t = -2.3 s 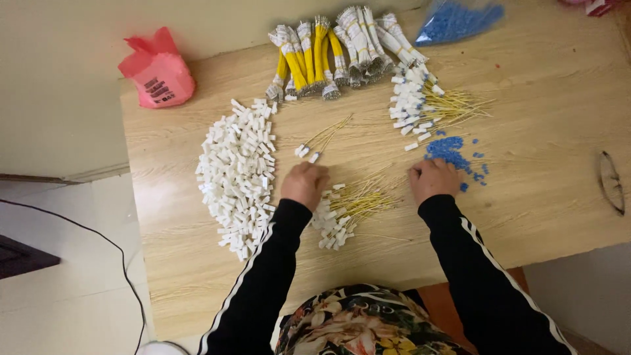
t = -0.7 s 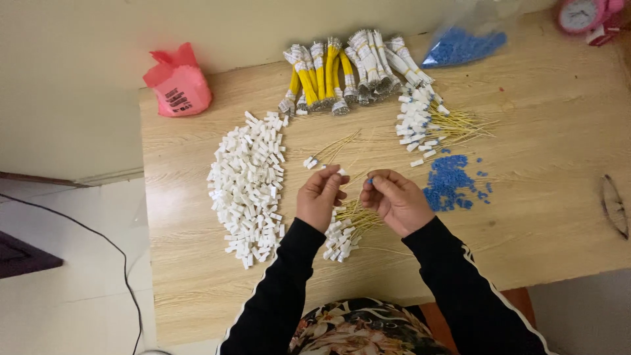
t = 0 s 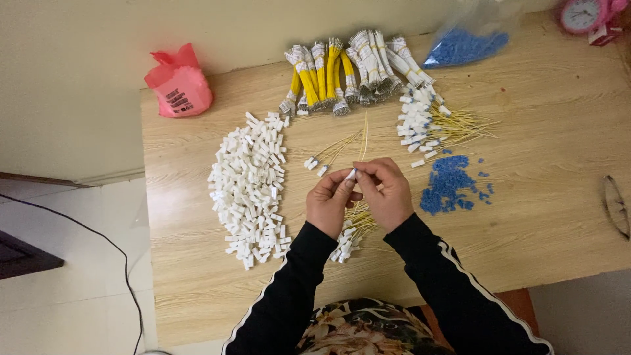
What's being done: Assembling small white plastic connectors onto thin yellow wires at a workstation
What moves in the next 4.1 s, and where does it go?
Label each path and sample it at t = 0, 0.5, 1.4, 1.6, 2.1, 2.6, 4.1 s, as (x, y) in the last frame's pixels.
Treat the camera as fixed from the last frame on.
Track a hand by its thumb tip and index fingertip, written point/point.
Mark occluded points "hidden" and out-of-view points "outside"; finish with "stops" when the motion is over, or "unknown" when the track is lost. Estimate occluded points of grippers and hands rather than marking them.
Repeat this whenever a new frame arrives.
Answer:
yellow wire with white connector: (364, 150) (364, 159) (333, 149) (333, 149) (333, 149) (333, 149) hidden
yellow wire with white connector: hidden hidden hidden hidden (354, 203) (351, 193) (376, 155)
left hand: (350, 181)/(352, 173) (346, 179)/(348, 172) (327, 206)/(323, 200) (328, 209)/(328, 200) (330, 213)/(332, 203) (329, 200)/(327, 193) (355, 187)/(354, 175)
right hand: (360, 171)/(358, 164) (358, 179)/(352, 167) (435, 193)/(439, 185) (428, 195)/(434, 189) (432, 188)/(431, 180) (409, 185)/(415, 184) (361, 175)/(363, 172)

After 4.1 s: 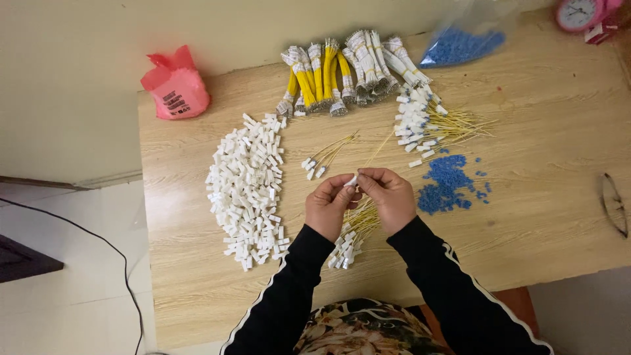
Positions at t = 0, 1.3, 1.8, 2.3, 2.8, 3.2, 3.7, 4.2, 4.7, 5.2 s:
yellow wire with white connector: (373, 156) (330, 161) (333, 171) stops
yellow wire with white connector: hidden hidden hidden hidden (357, 195) (350, 204) (360, 155) (366, 153) (354, 156) (323, 146)
small blue plastic clip: (357, 176) hidden (327, 183) (327, 183) hidden hidden hidden hidden hidden hidden
small blue plastic clip: hidden hidden hidden hidden hidden (386, 177) (352, 181) (355, 182) (341, 183) hidden
left hand: (352, 188)/(351, 177) (323, 179)/(313, 165) (343, 215)/(342, 211) (345, 213)/(344, 211) (343, 214)/(338, 210) (342, 206)/(341, 197) (349, 192)/(348, 181) (355, 192)/(353, 181) (340, 187)/(341, 179) (317, 160)/(313, 156)
right hand: (357, 177)/(359, 173) (406, 187)/(409, 175) (425, 186)/(430, 179) (425, 174)/(425, 173) (405, 181)/(402, 177) (389, 179)/(386, 175) (358, 183)/(354, 177) (362, 182)/(358, 179) (352, 183)/(345, 179) (347, 174)/(351, 166)

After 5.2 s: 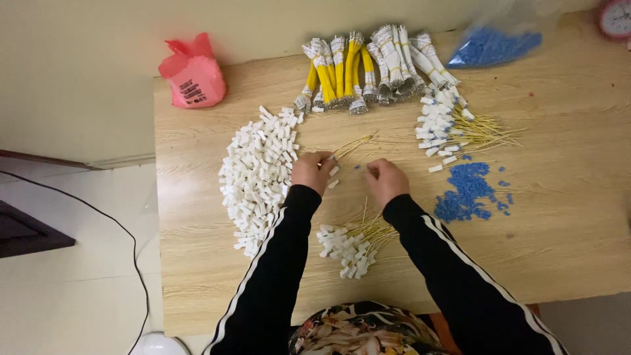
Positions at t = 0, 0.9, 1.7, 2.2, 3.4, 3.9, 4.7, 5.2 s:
yellow wire with white connector: (344, 148) (341, 134) stops
yellow wire with white connector: hidden hidden hidden hidden (389, 162) (388, 158) (370, 177) (370, 176)
bunch of yellow wires with white connectors: (362, 239) (362, 239) (368, 238) (355, 212) (361, 215) stops
small blue plastic clip: (357, 167) (390, 181) hidden hidden (377, 179) (375, 180) stops
left hand: (334, 159)/(330, 154) (348, 239)/(341, 228) (351, 223)/(350, 217) (351, 166)/(353, 161) (354, 184)/(356, 175) (356, 187)/(355, 178) (365, 192)/(362, 183) (365, 188)/(362, 179)
right hand: (364, 176)/(369, 168) (390, 184)/(390, 177) (358, 266)/(359, 263) (348, 241)/(345, 242) (382, 180)/(376, 171) (379, 181)/(375, 173) (373, 182)/(375, 181) (381, 177)/(375, 184)

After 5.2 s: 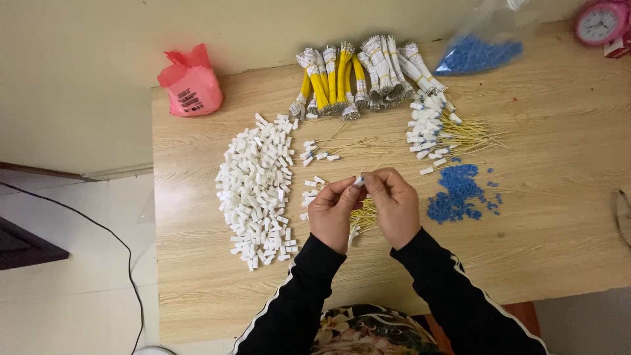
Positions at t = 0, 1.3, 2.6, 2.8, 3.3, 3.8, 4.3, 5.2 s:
yellow wire with white connector: (361, 176) (341, 149) (341, 149) (341, 149) hidden hidden hidden hidden
yellow wire with white connector: hidden hidden (330, 178) (353, 180) (366, 159) (363, 167) (354, 167) (338, 163)
small blue plastic clip: hidden hidden (382, 179) (372, 178) (349, 177) (351, 179) (345, 166) (327, 171)
left hand: (356, 187)/(353, 179) (321, 190)/(326, 185) (327, 183)/(324, 175) (345, 190)/(341, 180) (345, 191)/(343, 180) (345, 191)/(344, 183) (344, 173)/(344, 164) (317, 198)/(323, 193)
right hand: (370, 175)/(365, 182) (428, 200)/(433, 194) (386, 180)/(382, 176) (376, 181)/(374, 179) (346, 179)/(350, 174) (360, 178)/(350, 178) (372, 176)/(372, 163) (426, 223)/(429, 211)

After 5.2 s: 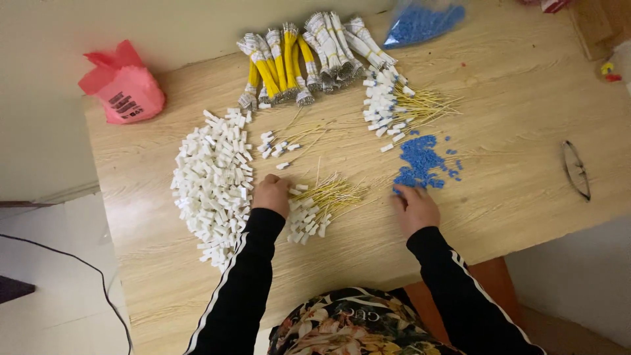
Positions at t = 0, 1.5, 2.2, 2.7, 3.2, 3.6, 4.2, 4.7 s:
yellow wire with white connector: hidden (321, 152) (328, 156) (330, 157) (332, 159) (320, 155) stops
small blue plastic clip: (396, 191) (344, 175) (332, 176) (328, 178) (325, 180) (320, 175) stops
left hand: (283, 192)/(289, 187) (314, 184)/(315, 176) (317, 186)/(318, 178) (319, 187)/(319, 179) (325, 192)/(325, 179) (315, 186)/(318, 173) (321, 187)/(320, 173) (315, 182)/(317, 170)
right hand: (394, 201)/(395, 189) (349, 176)/(343, 168) (334, 179)/(331, 170) (330, 183)/(328, 169) (328, 182)/(327, 173) (323, 181)/(317, 170) (325, 177)/(322, 169) (325, 180)/(316, 167)

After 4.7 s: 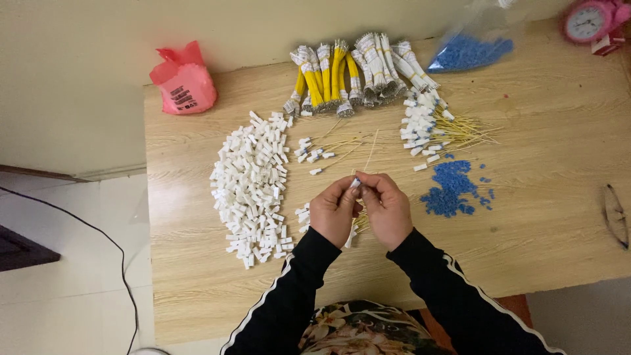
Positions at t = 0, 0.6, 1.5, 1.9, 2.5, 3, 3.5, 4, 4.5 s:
yellow wire with white connector: (369, 159) (354, 178) (349, 173) (338, 157) (333, 162) stops
yellow wire with white connector: hidden hidden hidden hidden (357, 205) (363, 193) (363, 187) (368, 170) (379, 165)
small blue plastic clip: hidden hidden hidden hidden hidden (380, 196) (371, 191) (360, 190) (359, 183)
left hand: (353, 189)/(355, 178) (347, 186)/(355, 179) (342, 175)/(346, 169) (328, 174)/(320, 164) (335, 209)/(333, 200) (344, 196)/(340, 179) (335, 194)/(333, 180) (343, 188)/(338, 178) (354, 193)/(348, 188)
right hand: (364, 188)/(358, 175) (362, 183)/(356, 175) (370, 190)/(368, 174) (426, 223)/(434, 219) (418, 211)/(425, 212) (382, 200)/(382, 193) (376, 190)/(374, 191) (362, 193)/(363, 184) (362, 185)/(363, 178)

